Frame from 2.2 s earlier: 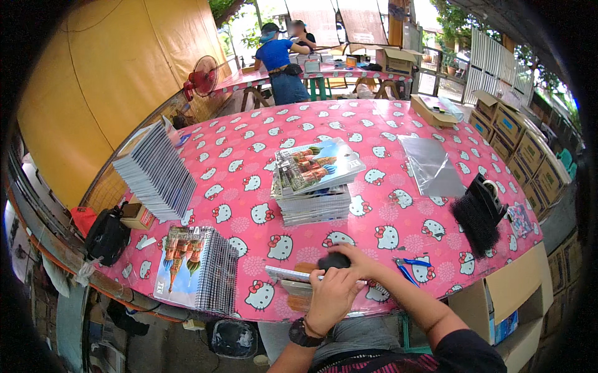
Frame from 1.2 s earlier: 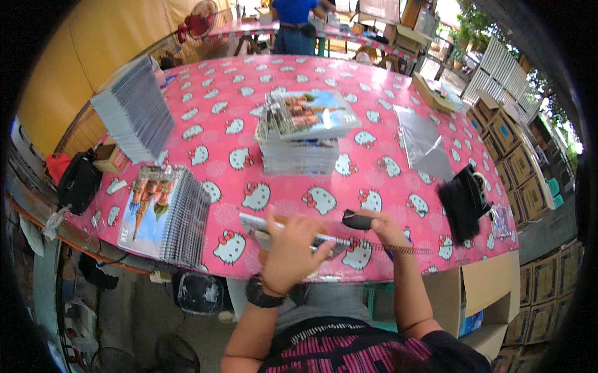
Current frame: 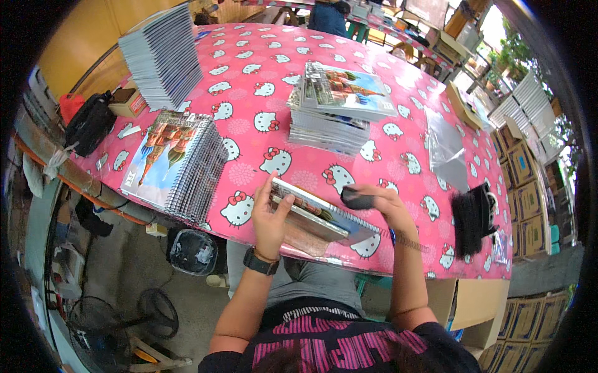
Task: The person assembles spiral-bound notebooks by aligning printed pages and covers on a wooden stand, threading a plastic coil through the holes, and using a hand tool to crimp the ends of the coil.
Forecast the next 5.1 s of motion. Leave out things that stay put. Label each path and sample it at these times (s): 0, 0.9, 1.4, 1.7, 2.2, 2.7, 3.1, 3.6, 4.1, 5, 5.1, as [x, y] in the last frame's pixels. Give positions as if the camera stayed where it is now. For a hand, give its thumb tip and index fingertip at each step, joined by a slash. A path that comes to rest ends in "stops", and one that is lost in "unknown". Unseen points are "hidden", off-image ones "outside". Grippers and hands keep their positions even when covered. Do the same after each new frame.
cathedral-cover notebook: [323, 213] [324, 211] [327, 214] [330, 213] [338, 206] [338, 208] [334, 210] [334, 213] [325, 217] [159, 138] [163, 148]
black rubber pad: [357, 198] [325, 180] [322, 180] [333, 185] hidden hidden hidden [373, 219] stops
black spiral coil: [364, 225] [341, 210] [335, 209] [334, 203] [348, 202] [347, 206] [343, 208] [347, 214] [343, 215] [194, 146] [194, 152]
left hand: [292, 195]/[276, 171] [291, 194]/[277, 171] [291, 196]/[276, 173] [293, 192]/[286, 173] [317, 191]/[320, 179] [317, 195]/[320, 185] [314, 197]/[315, 191] [314, 202]/[313, 192] [323, 208]/[321, 200] [132, 166]/[110, 162] [134, 171]/[113, 167]
right hand: [363, 201]/[351, 197] [333, 184]/[325, 179] [330, 179]/[311, 176] [338, 192]/[336, 170] [337, 205]/[338, 182] [331, 205]/[338, 185] [326, 206]/[331, 188] [328, 206]/[328, 186] [328, 207]/[338, 199] [217, 92]/[221, 78] [211, 102]/[214, 89]

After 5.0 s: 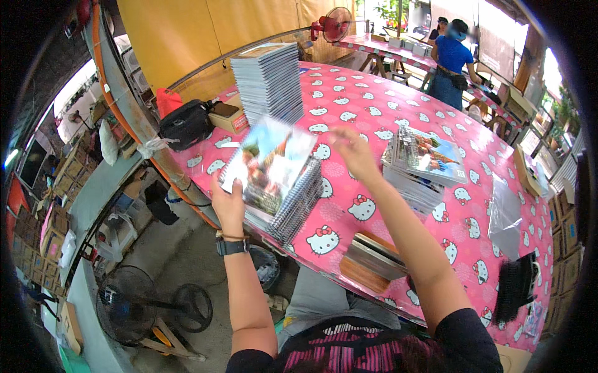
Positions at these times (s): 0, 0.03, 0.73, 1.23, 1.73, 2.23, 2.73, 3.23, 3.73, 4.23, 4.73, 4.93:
cathedral-cover notebook: [268, 165] [268, 174] [273, 183] [273, 177] stops
cathedral-cover notebook: [434, 154] [434, 154] [434, 154] [433, 156] [379, 244] [384, 243] [371, 240] [351, 240] [359, 244] stops
black spiral coil: [297, 181] [295, 185] [298, 197] [296, 190] stops
bunch of black spiral coils: [512, 291] [512, 291] [512, 291] [512, 291] [512, 291] [512, 291] [512, 291] [512, 291] [504, 288] [500, 287] stops
left hand: [239, 181]/[218, 170] [238, 185]/[218, 175] [223, 188]/[230, 180] [211, 214]/[193, 207] [367, 247]/[379, 236] [355, 241]/[359, 224] [343, 230]/[347, 215] [328, 217]/[330, 214] [333, 218]/[336, 217] [333, 220]/[336, 218] [337, 218]/[340, 215] [338, 217]/[342, 213]
right hand: [329, 143]/[332, 131] [321, 149]/[323, 137] [313, 148]/[306, 146] [417, 171]/[417, 143] [391, 278]/[385, 256] [411, 284]/[414, 268] [402, 277]/[405, 268] [445, 250]/[449, 238] [487, 286]/[502, 280] [491, 288]/[497, 282] [468, 285]/[473, 278] [468, 287]/[475, 277]

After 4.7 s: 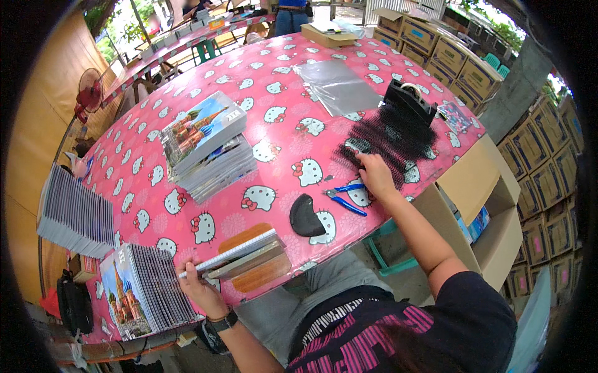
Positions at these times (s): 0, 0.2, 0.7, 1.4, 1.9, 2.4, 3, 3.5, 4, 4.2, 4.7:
cathedral-cover notebook: [229, 255] [233, 255] [234, 254] [233, 257] [235, 253] [234, 254] [235, 259] [237, 255] [236, 253] [238, 251] [245, 256]
black rubber pad: [306, 217] [306, 217] [306, 217] [306, 217] [302, 223] [296, 215] [299, 213] [297, 210] [296, 208] [294, 210] [285, 221]
black spiral coil: hidden hidden hidden [387, 154] [312, 212] [305, 223] [331, 228] [333, 233] [346, 232] [329, 222] [304, 236]
left hand: [188, 265]/[189, 259] [188, 264]/[189, 256] [179, 269]/[181, 252] [273, 247]/[232, 228] [286, 228]/[267, 223] [289, 240]/[274, 228] [293, 249]/[284, 243] [291, 245]/[284, 240] [288, 243]/[281, 237] [290, 247]/[279, 238] [267, 254]/[248, 248]
right hand: [363, 168]/[359, 159] [365, 169]/[361, 156] [362, 163]/[360, 154] [381, 149]/[370, 128] [299, 221]/[289, 210] [297, 235]/[282, 225] [326, 220]/[313, 207] [294, 218]/[294, 188] [295, 222]/[298, 196] [295, 220]/[294, 199] [296, 221]/[276, 225]

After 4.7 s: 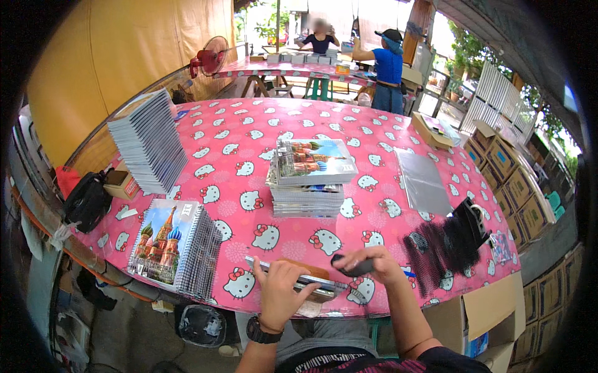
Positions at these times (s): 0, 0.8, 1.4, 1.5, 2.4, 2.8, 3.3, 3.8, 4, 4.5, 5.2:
black rubber pad: [353, 266] [344, 251] [348, 278] [357, 260] [360, 263] [362, 263] [356, 267] [355, 266] [357, 264] [352, 268] [347, 276]
black spiral coil: [360, 284] [365, 290] [365, 288] [365, 288] [372, 293] [375, 293] [371, 300] [373, 299] [370, 296] [370, 297] [340, 291]
left hand: [316, 285]/[305, 272] [328, 287]/[330, 275] [325, 279]/[328, 257] [325, 278]/[326, 256] [334, 291]/[335, 280] [337, 290]/[336, 282] [336, 293]/[336, 284] [337, 291]/[332, 282] [334, 291]/[329, 282] [329, 292]/[325, 282] [311, 293]/[304, 284]
right hand: [363, 269]/[341, 266] [343, 260]/[343, 244] [352, 303]/[343, 284] [359, 286]/[356, 262] [356, 272]/[367, 245] [355, 275]/[366, 250] [352, 276]/[363, 251] [349, 276]/[365, 253] [350, 273]/[360, 256] [354, 275]/[347, 263] [351, 300]/[343, 276]

